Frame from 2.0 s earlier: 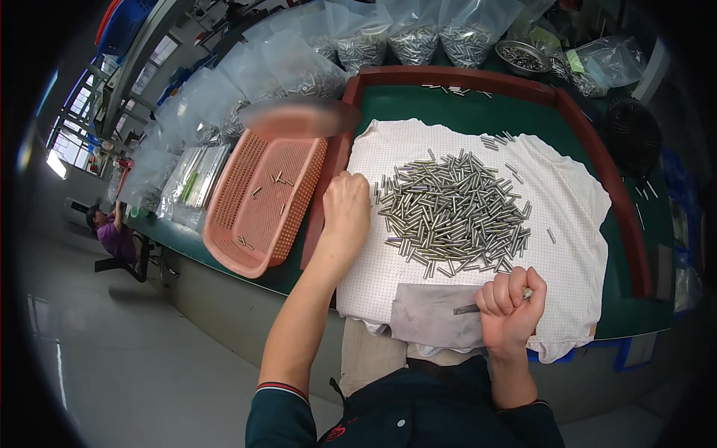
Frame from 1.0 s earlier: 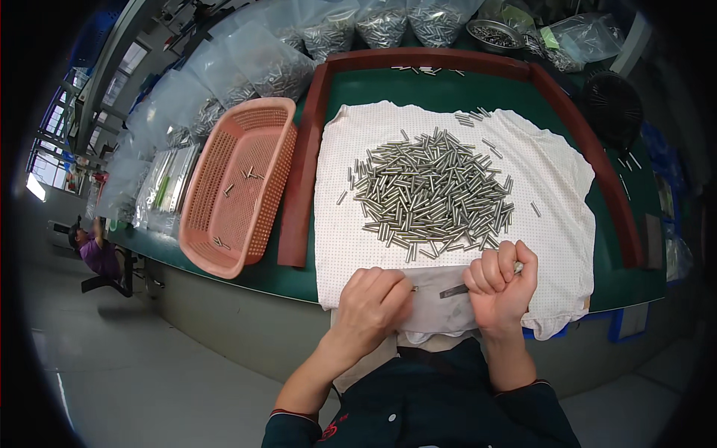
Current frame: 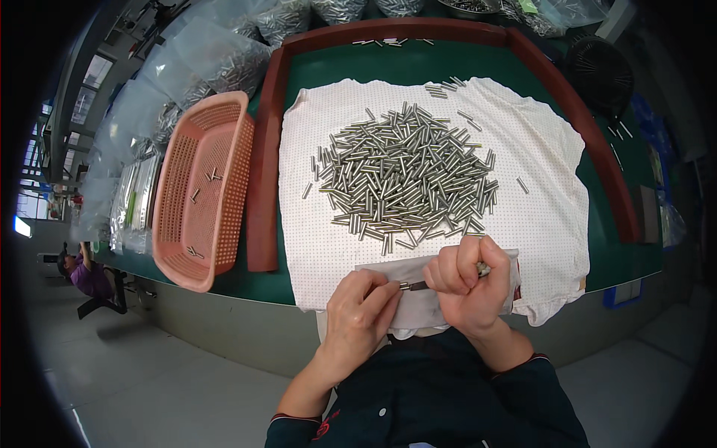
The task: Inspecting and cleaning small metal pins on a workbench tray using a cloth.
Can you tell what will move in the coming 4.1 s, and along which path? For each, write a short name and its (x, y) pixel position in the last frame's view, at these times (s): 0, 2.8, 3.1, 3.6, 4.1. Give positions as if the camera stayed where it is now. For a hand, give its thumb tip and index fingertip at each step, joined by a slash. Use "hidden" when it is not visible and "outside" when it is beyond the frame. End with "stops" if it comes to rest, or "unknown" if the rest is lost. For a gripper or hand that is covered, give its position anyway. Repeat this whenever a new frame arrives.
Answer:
flat metal scraper tool: (425, 284) hidden (455, 276) (455, 277) hidden
small bunch of metal pins: (403, 286) (328, 257) (165, 235) hidden hidden
left hand: (392, 296)/(392, 287) (313, 260)/(319, 250) (164, 240)/(157, 229) (302, 196)/(299, 194) (305, 166)/(304, 166)

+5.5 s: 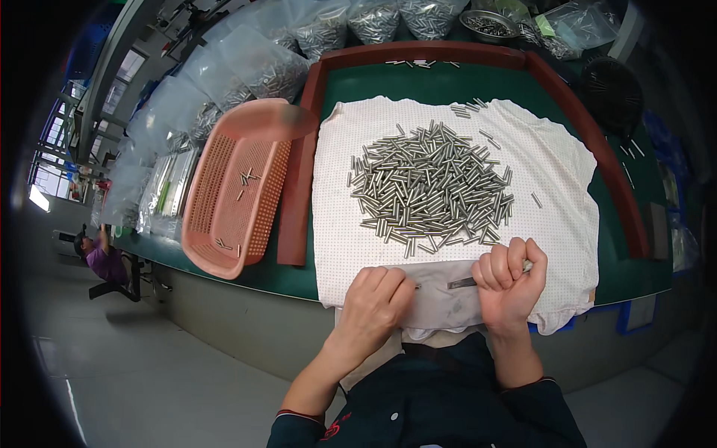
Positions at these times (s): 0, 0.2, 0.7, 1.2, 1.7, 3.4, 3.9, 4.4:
flat metal scraper tool: (469, 282) (470, 284) (440, 288) (433, 286) (446, 284) hidden (460, 285) hidden
small bunch of metal pins: (416, 286) (418, 289) (419, 288) (419, 287) (419, 286) (366, 252) (355, 250) (350, 250)
right hand: (526, 240)/(516, 276) (529, 239)/(518, 278) (495, 249)/(479, 291) (482, 250)/(469, 291) (502, 252)/(484, 292) unknown

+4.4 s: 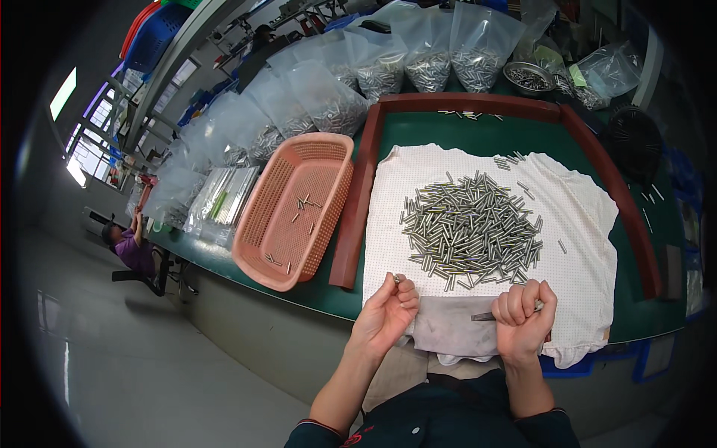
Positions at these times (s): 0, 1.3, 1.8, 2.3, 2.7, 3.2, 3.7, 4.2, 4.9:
flat metal scraper tool: hidden (489, 317) (489, 317) (489, 316) (489, 317) (487, 316) (486, 315) (474, 309) (461, 305)
small bunch of metal pins: hidden hidden hidden hidden (412, 243) (403, 242) (456, 320) stops
left hand: (385, 273)/(394, 279) (401, 249)/(404, 241) (401, 248)/(399, 243) (410, 246)/(412, 240) (405, 247)/(405, 240) (401, 248)/(398, 242) (446, 331)/(452, 315) (443, 329)/(449, 319) (438, 331)/(451, 321)

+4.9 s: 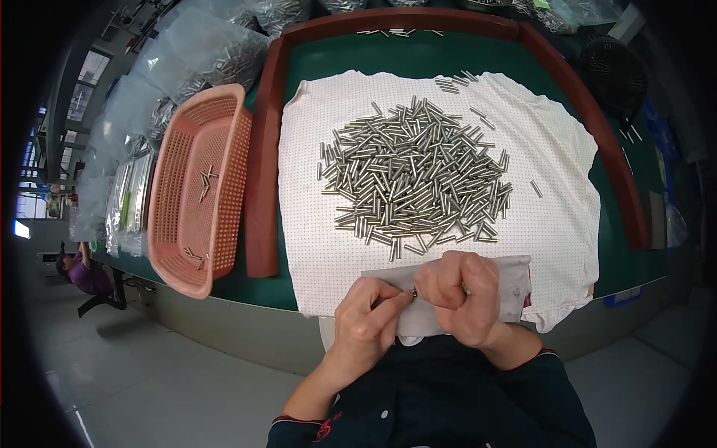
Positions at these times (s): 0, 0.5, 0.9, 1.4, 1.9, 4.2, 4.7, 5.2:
flat metal scraper tool: (416, 291) (433, 288) (433, 294) (422, 296) (443, 289) hidden (460, 285) (457, 287)
small bunch of metal pins: (412, 293) (412, 291) (411, 292) (412, 292) (410, 292) (269, 264) hidden hidden
left hand: (392, 307)/(405, 296) (397, 303)/(403, 295) (398, 303)/(403, 294) (395, 304)/(403, 296) (397, 302)/(402, 293) (260, 274)/(257, 250) (250, 243)/(245, 234) (334, 217)/(334, 212)
right hand: (468, 250)/(454, 300) (491, 234)/(480, 285) (487, 233)/(479, 284) (474, 248)/(463, 299) (498, 233)/(491, 282) unknown

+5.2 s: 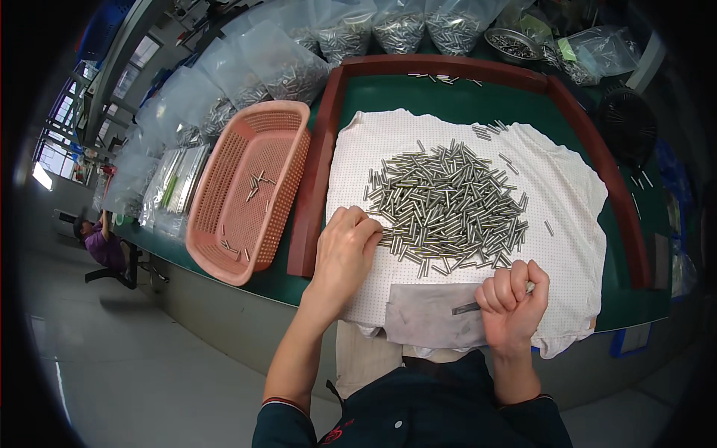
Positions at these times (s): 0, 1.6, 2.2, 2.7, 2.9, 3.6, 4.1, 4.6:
flat metal scraper tool: (472, 307) (470, 307) (470, 309) (449, 306) stops
left hand: (373, 234)/(373, 231) (363, 220)/(364, 214) (412, 321)/(423, 303) stops
right hand: (528, 261)/(519, 297) (527, 261)/(517, 298) (530, 262)/(517, 302) (501, 263)/(488, 303) (499, 265)/(485, 307) (464, 293)/(453, 330) (503, 259)/(490, 303) (500, 263)/(484, 306)

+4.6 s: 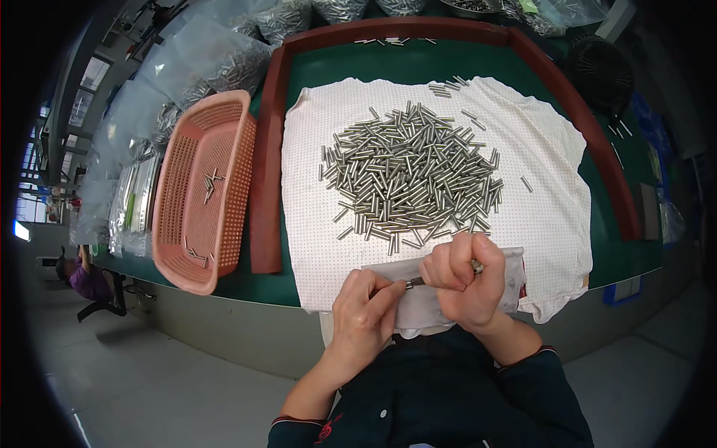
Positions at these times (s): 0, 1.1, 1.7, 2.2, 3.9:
flat metal scraper tool: (421, 281) (454, 278) (456, 277) (458, 276) hidden
small bunch of metal pins: (408, 284) (405, 280) (378, 261) (290, 259) hidden
left hand: (389, 297)/(399, 284) (393, 295)/(396, 285) (368, 263)/(379, 247) (278, 269)/(275, 254) (362, 256)/(362, 249)
right hand: (477, 229)/(465, 279) (510, 230)/(500, 272) unknown

